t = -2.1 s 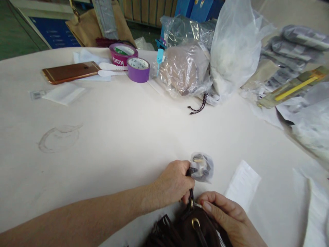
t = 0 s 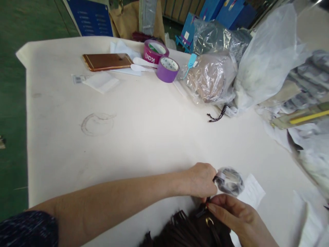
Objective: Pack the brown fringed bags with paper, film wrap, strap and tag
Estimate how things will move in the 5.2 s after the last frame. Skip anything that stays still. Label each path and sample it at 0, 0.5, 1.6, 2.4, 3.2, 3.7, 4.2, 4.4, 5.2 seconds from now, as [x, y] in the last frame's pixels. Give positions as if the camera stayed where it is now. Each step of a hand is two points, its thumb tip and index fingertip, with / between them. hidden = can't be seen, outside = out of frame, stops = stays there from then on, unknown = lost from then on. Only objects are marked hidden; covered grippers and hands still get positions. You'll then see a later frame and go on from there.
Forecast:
brown fringed bag: [193, 231] [189, 237] [188, 245] [186, 245] outside outside outside outside outside
left hand: [209, 190]/[214, 194] [201, 195]/[201, 203] [200, 205]/[201, 211] [199, 205]/[199, 209] [200, 204]/[201, 205] [199, 208]/[199, 212] [205, 208]/[203, 207] [204, 203]/[202, 204] [214, 193]/[216, 192]
right hand: [208, 204]/[209, 209] [206, 207]/[214, 205] [211, 210]/[224, 213] [209, 205]/[216, 206] [210, 207]/[215, 208] [211, 207]/[214, 207] [211, 207]/[212, 203] [213, 210]/[214, 205] [213, 213]/[210, 206]

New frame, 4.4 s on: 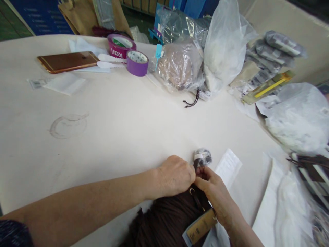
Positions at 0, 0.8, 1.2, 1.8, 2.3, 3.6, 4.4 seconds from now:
brown fringed bag: [172, 220] [171, 215] [172, 214] [170, 217] [173, 232] outside hidden
brown cardboard hang tag: [200, 227] [200, 227] [200, 227] [200, 227] [199, 232] [173, 206] [167, 176]
left hand: [186, 176]/[185, 178] [189, 163]/[190, 163] [186, 161]/[188, 158] [196, 179]/[196, 169] [194, 180]/[193, 170] [162, 213]/[158, 197] [157, 172]/[163, 173]
right hand: [192, 178]/[194, 175] [190, 180]/[189, 176] [189, 174]/[189, 179] [193, 173]/[194, 179] [207, 210]/[204, 214] [181, 183]/[188, 185] unknown

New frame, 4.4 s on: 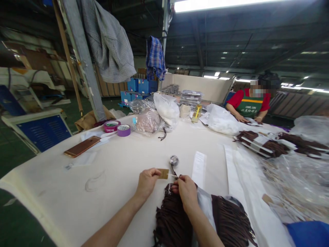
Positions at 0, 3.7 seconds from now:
brown cardboard hang tag: [163, 174] [163, 162]
left hand: [158, 176]/[161, 175] [181, 192]/[191, 192]

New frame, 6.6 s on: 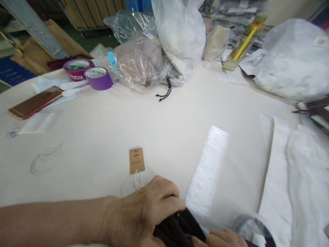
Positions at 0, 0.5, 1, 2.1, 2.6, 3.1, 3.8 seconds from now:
brown fringed bag: [177, 232] [182, 228] outside outside outside outside outside
left hand: outside/[184, 219] [180, 242]/[175, 238] outside/[180, 218] outside/[141, 242] outside unknown

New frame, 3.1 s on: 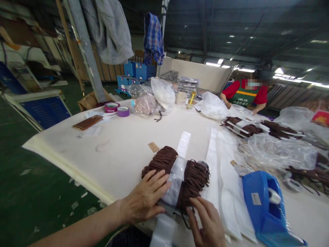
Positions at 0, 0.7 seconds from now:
left hand: [162, 203]/[170, 181] [173, 183]/[173, 172]
right hand: [190, 210]/[190, 199] [184, 179]/[181, 181]

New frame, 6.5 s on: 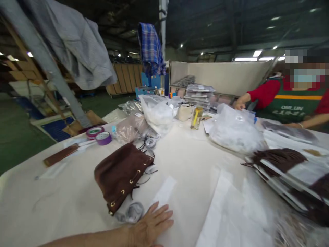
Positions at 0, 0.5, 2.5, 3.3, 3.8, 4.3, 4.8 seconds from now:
brown fringed bag: [123, 175] [103, 155] [94, 158] stops
brown fringed bag: hidden [146, 148] outside outside outside outside outside
white paper strip: [163, 193] [144, 216] stops
left hand: outside/[173, 223] [109, 176]/[111, 175] outside outside outside outside outside

